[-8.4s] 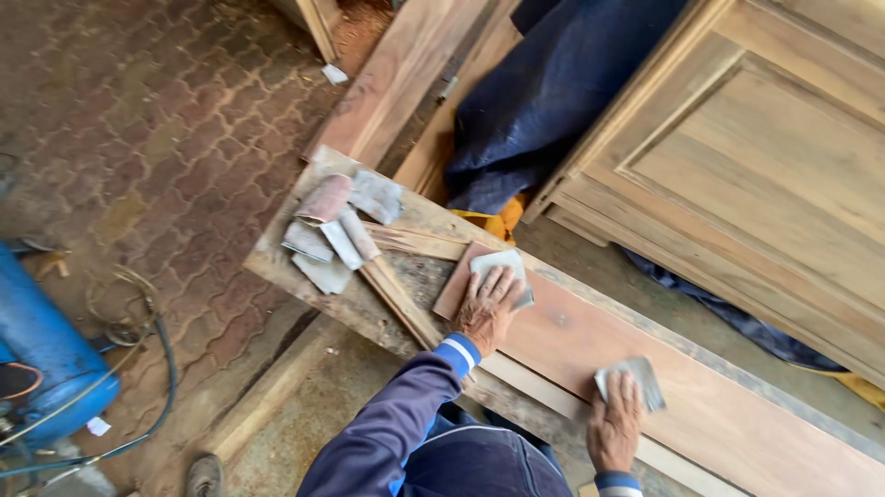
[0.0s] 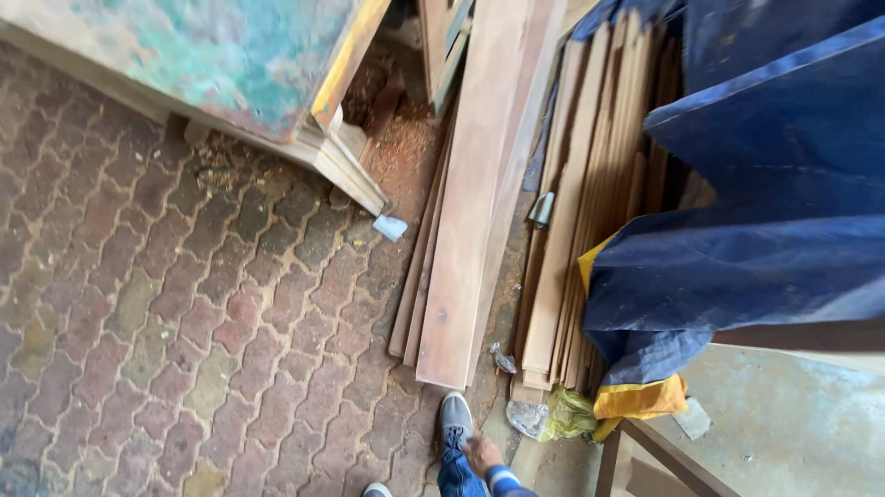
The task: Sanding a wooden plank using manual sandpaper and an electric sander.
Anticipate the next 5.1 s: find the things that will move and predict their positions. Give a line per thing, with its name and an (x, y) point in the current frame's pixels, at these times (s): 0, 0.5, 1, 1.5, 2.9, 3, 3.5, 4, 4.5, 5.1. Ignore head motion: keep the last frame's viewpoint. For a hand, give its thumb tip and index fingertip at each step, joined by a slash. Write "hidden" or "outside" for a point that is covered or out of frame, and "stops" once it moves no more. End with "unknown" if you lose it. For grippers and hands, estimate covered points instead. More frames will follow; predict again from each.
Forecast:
right hand: (461, 443)/(466, 437) (507, 447)/(505, 437) outside outside outside outside outside outside outside outside

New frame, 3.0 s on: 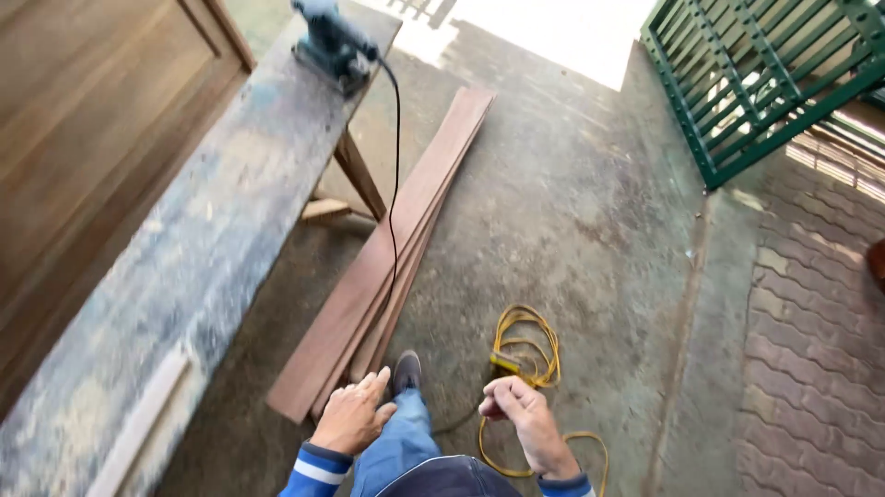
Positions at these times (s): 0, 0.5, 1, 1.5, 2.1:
left hand: (392, 407)/(381, 368) (448, 209)/(443, 167) (496, 130)/(484, 110) (512, 128)/(494, 124) (534, 138)/(530, 158)
right hand: (505, 383)/(490, 386) (559, 293)/(565, 281) (633, 140)/(635, 135) (600, 49)/(593, 50) (558, 72)/(557, 72)

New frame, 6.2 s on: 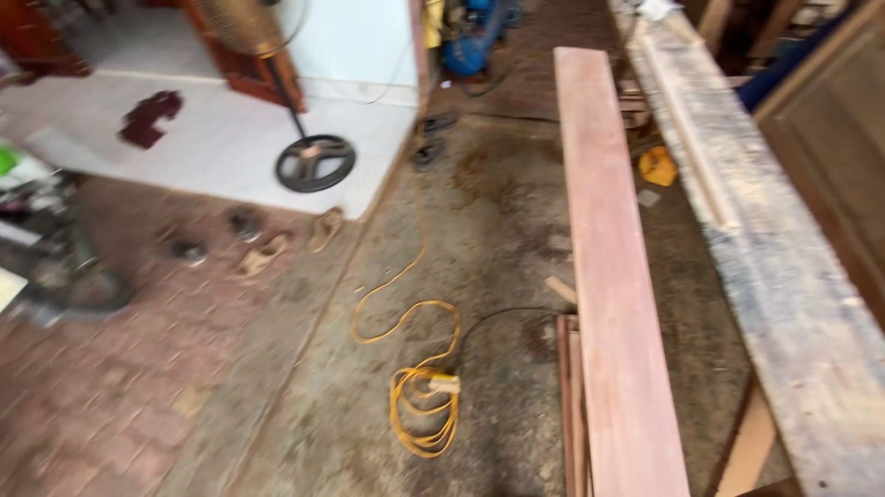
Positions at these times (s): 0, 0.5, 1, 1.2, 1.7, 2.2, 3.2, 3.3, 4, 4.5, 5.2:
long reddish wooden plank: hidden hidden (642, 157) (670, 165) (718, 212) (696, 218) (710, 155) stops
teal electric sander: hidden hidden hidden hidden (850, 401) (850, 401) (850, 401) (863, 443) (837, 478) (880, 411) (847, 229)

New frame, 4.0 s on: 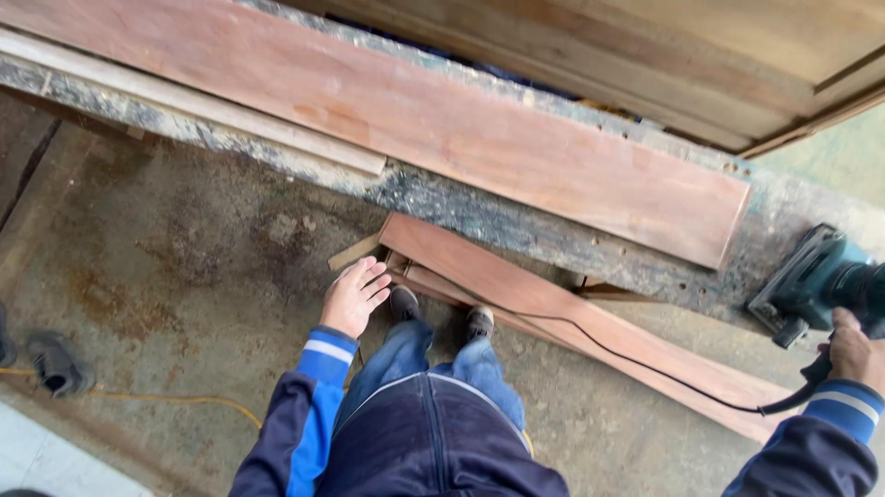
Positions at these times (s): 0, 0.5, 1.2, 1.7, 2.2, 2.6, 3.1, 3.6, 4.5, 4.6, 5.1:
teal electric sander: (832, 290) (819, 230) (698, 139) (604, 85) (471, 80) (557, 33) (732, 82) (644, 55) (323, 19) (303, 20) (358, 25)
left hand: (359, 267)/(371, 263) (342, 248)/(353, 249) (560, 161)/(546, 129) (630, 126)/(622, 71) (506, 78)/(493, 39) (611, 98)/(613, 50) (803, 180)/(815, 145) (737, 137)/(736, 107) (373, 36)/outside (348, 36)/outside (407, 53)/(397, 10)
right hand: (837, 314)/(840, 324) (804, 266)/(810, 278) (699, 211)/(714, 209) (599, 167)/(617, 161) (475, 140)/(501, 126) (572, 118)/(585, 128) (733, 195)/(736, 208) (670, 162)/(676, 170) (355, 78)/(377, 81) (333, 74)/(354, 77) (382, 84)/(400, 86)

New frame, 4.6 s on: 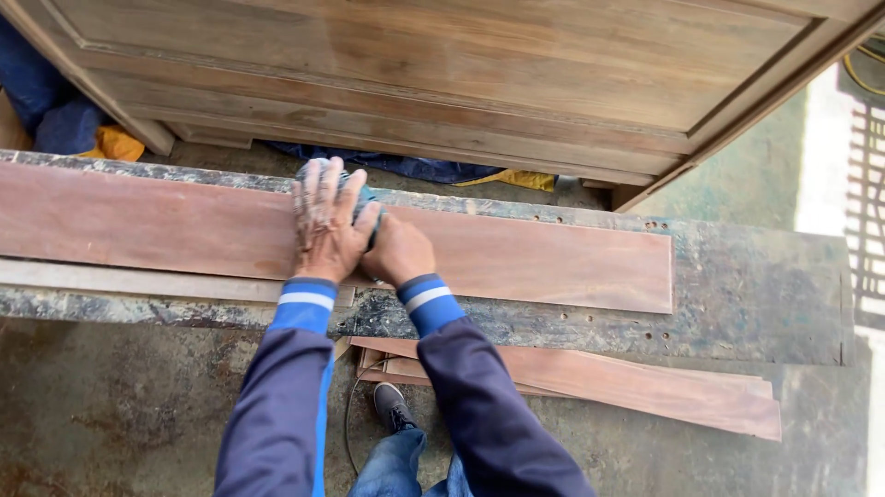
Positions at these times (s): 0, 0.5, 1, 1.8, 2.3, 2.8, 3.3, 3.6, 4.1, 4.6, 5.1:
teal electric sander: (340, 210) (400, 215) (583, 222) (690, 285) (614, 275) (437, 253) (327, 252) (383, 249) (577, 256) (729, 289) (694, 298)
left hand: (377, 207)/(359, 171) (439, 215)/(424, 177) (639, 240)/(631, 201) (761, 318)/(755, 279) (674, 302)/(668, 264) (486, 257)/(467, 221) (366, 254)/(347, 219) (423, 251)/(406, 215) (638, 279)/(626, 237) (820, 325)/(807, 280) (774, 338)/(766, 294)
right hand: (362, 240)/(379, 235) (418, 247)/(432, 241) (594, 263)/(609, 265) (696, 331)/(703, 347) (626, 322)/(633, 332) (453, 285)/(475, 282) (354, 284)/(370, 274) (404, 283)/(420, 273) (595, 304)/(606, 310) (744, 339)/(750, 343) (709, 351)/(711, 353)

